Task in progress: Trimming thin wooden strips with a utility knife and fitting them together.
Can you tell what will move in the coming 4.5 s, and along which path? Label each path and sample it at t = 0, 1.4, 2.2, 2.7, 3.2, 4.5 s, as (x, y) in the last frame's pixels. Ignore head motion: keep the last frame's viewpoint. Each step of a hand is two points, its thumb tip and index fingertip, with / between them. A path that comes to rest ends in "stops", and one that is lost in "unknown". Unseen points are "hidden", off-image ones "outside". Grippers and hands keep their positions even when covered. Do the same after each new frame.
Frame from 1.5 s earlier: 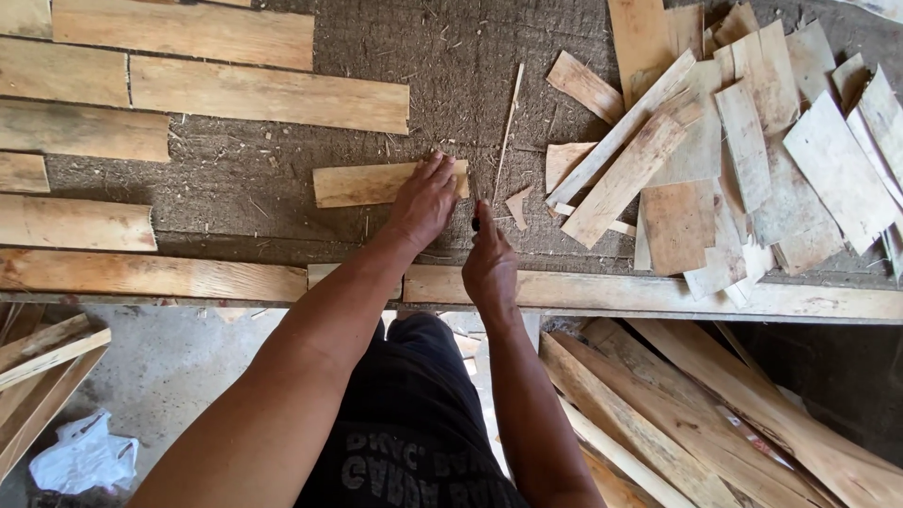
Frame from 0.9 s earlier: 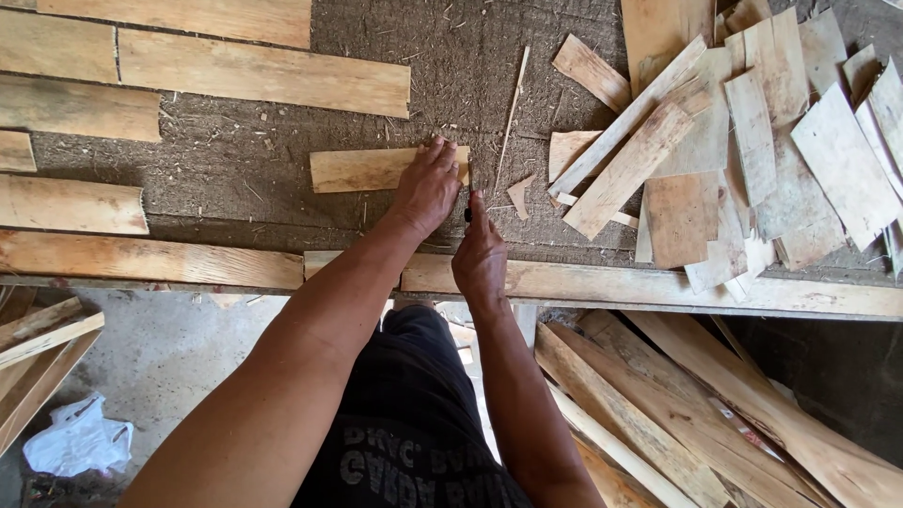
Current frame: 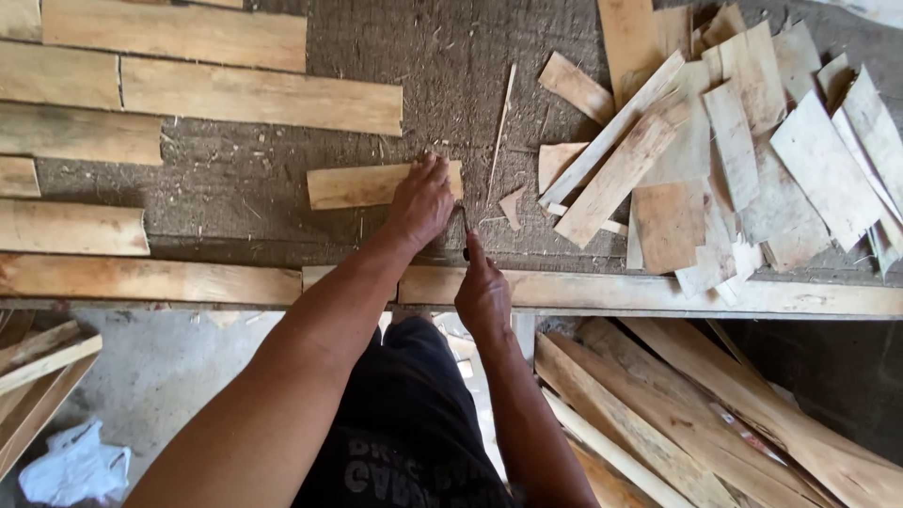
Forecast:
short light wooden strip: (384, 185) (384, 188) (387, 181) (392, 185) (384, 206) (121, 155)
red utility knife: (467, 248) (464, 203) (470, 230) (516, 212) (510, 188) (475, 136)
left hand: (452, 197)/(438, 182) (442, 192)/(435, 206) (458, 193)/(452, 186) (444, 204)/(439, 163) (410, 190)/(412, 179) (30, 221)/outside
right hand: (477, 272)/(475, 228) (475, 218)/(469, 178) (480, 255)/(472, 211) (521, 232)/(521, 188) (505, 208)/(510, 169) (198, 186)/(166, 142)

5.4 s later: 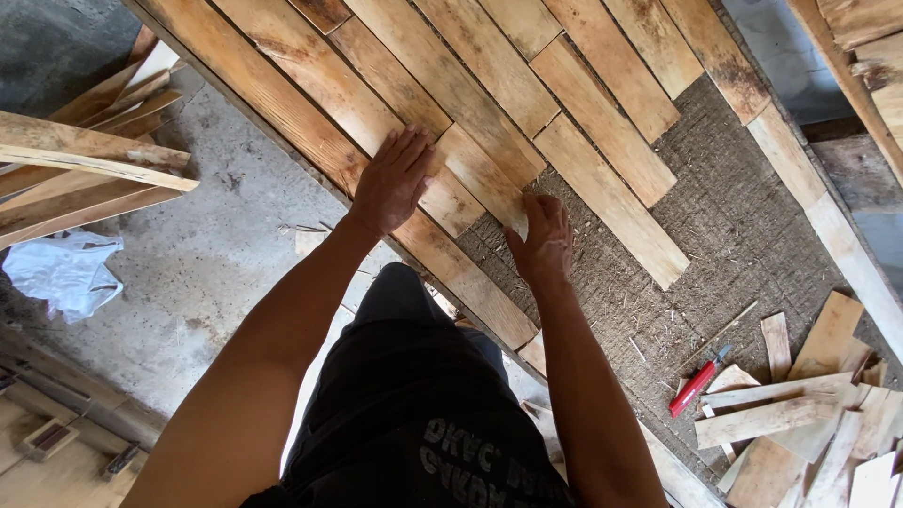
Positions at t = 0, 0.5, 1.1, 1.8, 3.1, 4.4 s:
short light wooden strip: (484, 179) (485, 178) (485, 178) (490, 184) (500, 190) (489, 198)
left hand: (434, 175)/(431, 143) (433, 175)/(431, 145) (434, 173)/(431, 143) (434, 176)/(427, 133) (453, 186)/(449, 151) (416, 212)/(400, 171)
right hand: (503, 235)/(523, 198) (503, 236)/(523, 198) (500, 234)/(522, 198) (507, 241)/(546, 197) (526, 255)/(559, 224) (558, 296)/(578, 278)

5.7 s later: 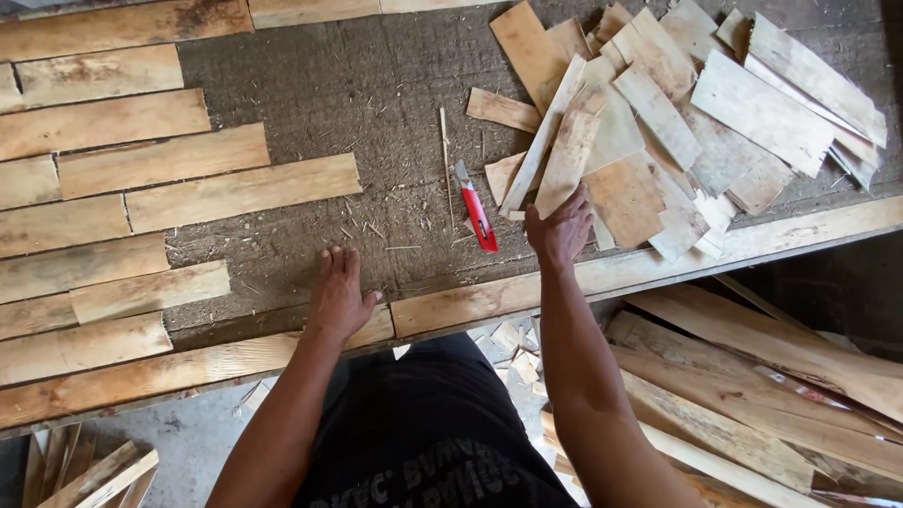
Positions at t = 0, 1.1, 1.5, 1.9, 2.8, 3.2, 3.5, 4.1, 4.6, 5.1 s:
red utility knife: (476, 210) (476, 210) (476, 210) (465, 214) (615, 193) (617, 187) (691, 172) (794, 158) (796, 164) (525, 173)
brown-speckled wooden strip: (567, 159) (517, 283) (376, 243) (370, 304) (461, 190) (476, 179) (477, 184) (498, 186) (450, 186) (348, 209)
long wide tan wooden strip: (625, 199) (625, 199) (625, 199) (625, 199) (625, 199) (592, 219) (645, 121) (741, 68) (783, 28) (451, 207)
pale square veneer sheet: (615, 135) (615, 135) (615, 135) (615, 135) (615, 135) (615, 135) (651, 113) (673, 160) (609, 194) (609, 194)
left hand: (380, 294)/(349, 247) (380, 312)/(351, 271) (400, 265)/(407, 260) (366, 311)/(374, 313) (454, 202)/(453, 215) (463, 196)/(460, 215) (469, 193)/(472, 216) (486, 192)/(487, 213) (451, 205)/(456, 210) (356, 231)/(345, 230)
right hand: (529, 208)/(587, 184) (492, 320)/(539, 293) (409, 304)/(425, 250) (465, 233)/(483, 194) (591, 223)/(637, 195) (611, 201)/(625, 210) (686, 179)/(694, 200) (774, 164)/(783, 183) (776, 174)/(781, 191) (525, 190)/(533, 183)

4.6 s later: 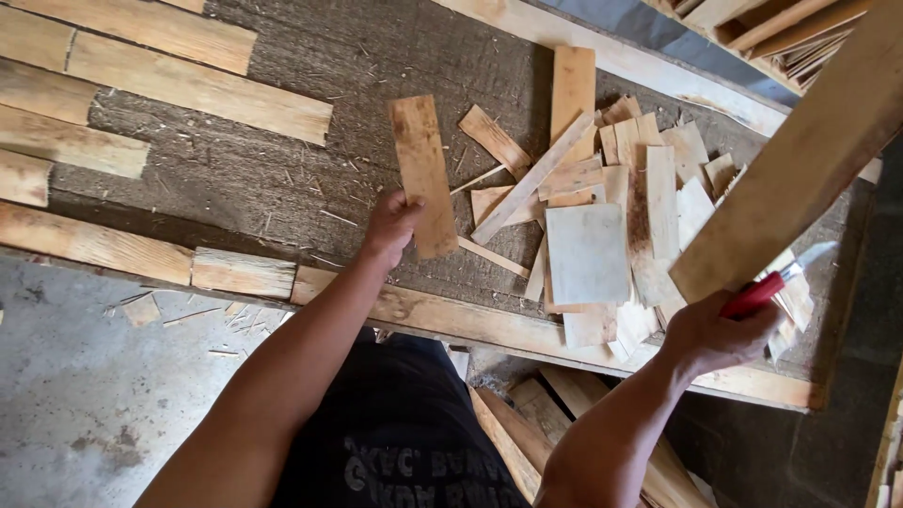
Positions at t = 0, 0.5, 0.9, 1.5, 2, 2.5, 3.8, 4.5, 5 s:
red utility knife: (766, 288) (497, 194) (443, 157) (466, 207) (431, 196) (442, 202) (418, 127) (404, 126) (403, 144)
brown-speckled wooden strip: (423, 175) (298, 144) (308, 198) (176, 185) (265, 190) (304, 177) (395, 220) stops
long wide tan wooden strip: (804, 148) (413, 196) (357, 227) (382, 137) (393, 137) (393, 137) (390, 104) stops
left hand: (423, 196)/(426, 203) (290, 178)/(280, 173) (266, 232)/(259, 229) (164, 209)/(181, 201) (267, 216)/(276, 214) (290, 201)/(289, 184) (356, 184)/(358, 164) (373, 176)/(365, 151) (374, 175)/(368, 146)
right hand: (743, 290)/(741, 308) (495, 209)/(506, 204) (443, 164)/(462, 160) (453, 217)/(460, 226) (418, 207)/(421, 215) (432, 204)/(440, 197) (403, 148)/(419, 128) (397, 149)/(415, 144) (392, 170)/(414, 144)

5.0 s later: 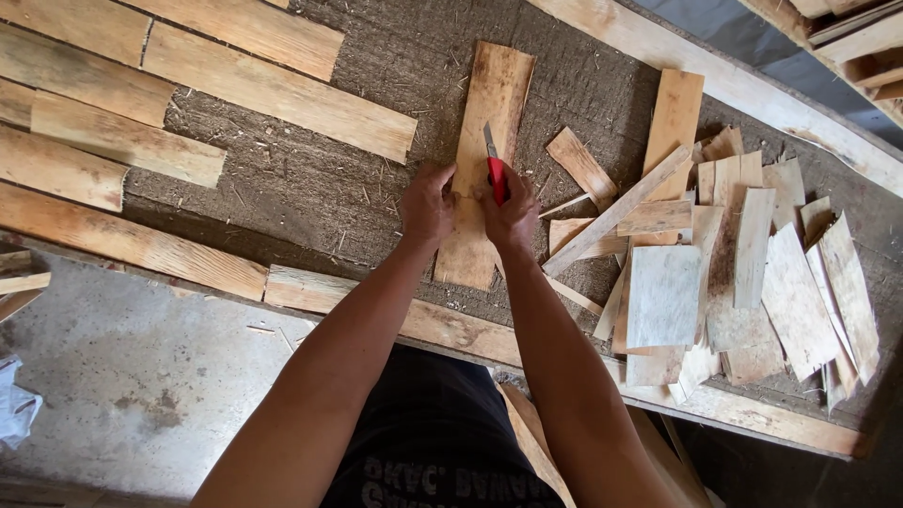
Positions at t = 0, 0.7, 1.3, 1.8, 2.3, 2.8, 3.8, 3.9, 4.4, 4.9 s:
red utility knife: (495, 169) (495, 171) (494, 172) (493, 174) (493, 172) (494, 172) (494, 171) (495, 170) (496, 170) (536, 148)
left hand: (455, 194)/(454, 163) (438, 167)/(446, 148) (438, 171)/(446, 142) (451, 145)/(454, 108) (451, 148)/(448, 108) (448, 147)/(451, 108) (460, 155)/(463, 111) (465, 160)/(468, 118) (468, 162)/(470, 150) (472, 167)/(468, 157)
right hand: (475, 192)/(503, 167) (471, 198)/(502, 166) (469, 199)/(502, 162) (466, 200)/(503, 164) (466, 198)/(500, 162) (467, 198)/(501, 162) (467, 197)/(503, 163) (467, 198)/(502, 164) (473, 196)/(504, 163) (530, 153)/(542, 138)

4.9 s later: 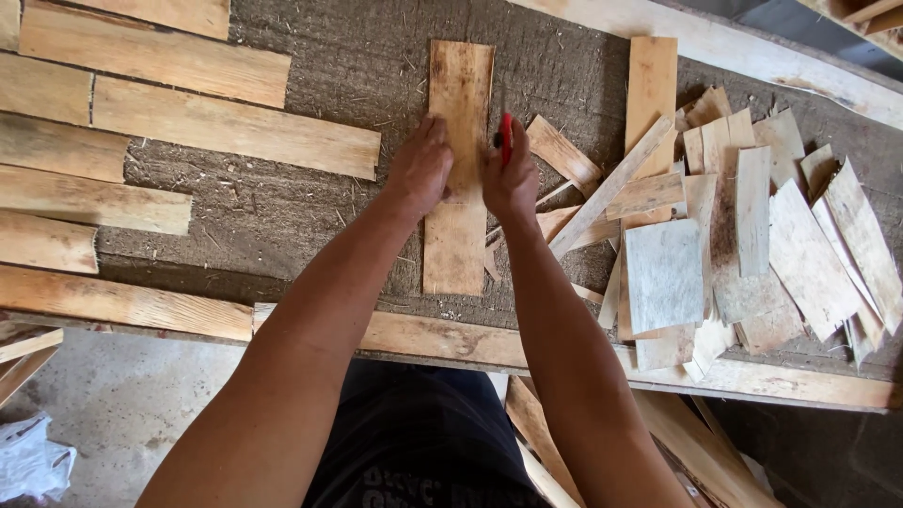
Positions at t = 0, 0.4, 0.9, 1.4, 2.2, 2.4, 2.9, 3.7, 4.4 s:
red utility knife: (506, 135) (479, 84) (476, 83) (475, 78) (475, 88) (474, 91) (475, 106) (473, 134) (475, 162)
left hand: (442, 167)/(437, 156) (450, 149)/(449, 133) (440, 155)/(451, 129) (440, 160)/(453, 124) (440, 166)/(453, 123) (441, 166)/(454, 123) (440, 166)/(454, 123) (440, 170)/(454, 124) (452, 180)/(455, 121)
right hand: (501, 143)/(511, 124) (483, 114)/(493, 69) (467, 134)/(494, 66) (480, 117)/(490, 54) (466, 134)/(485, 70) (472, 131)/(484, 75) (488, 136)/(484, 87) (485, 161)/(482, 114) (488, 182)/(485, 142)

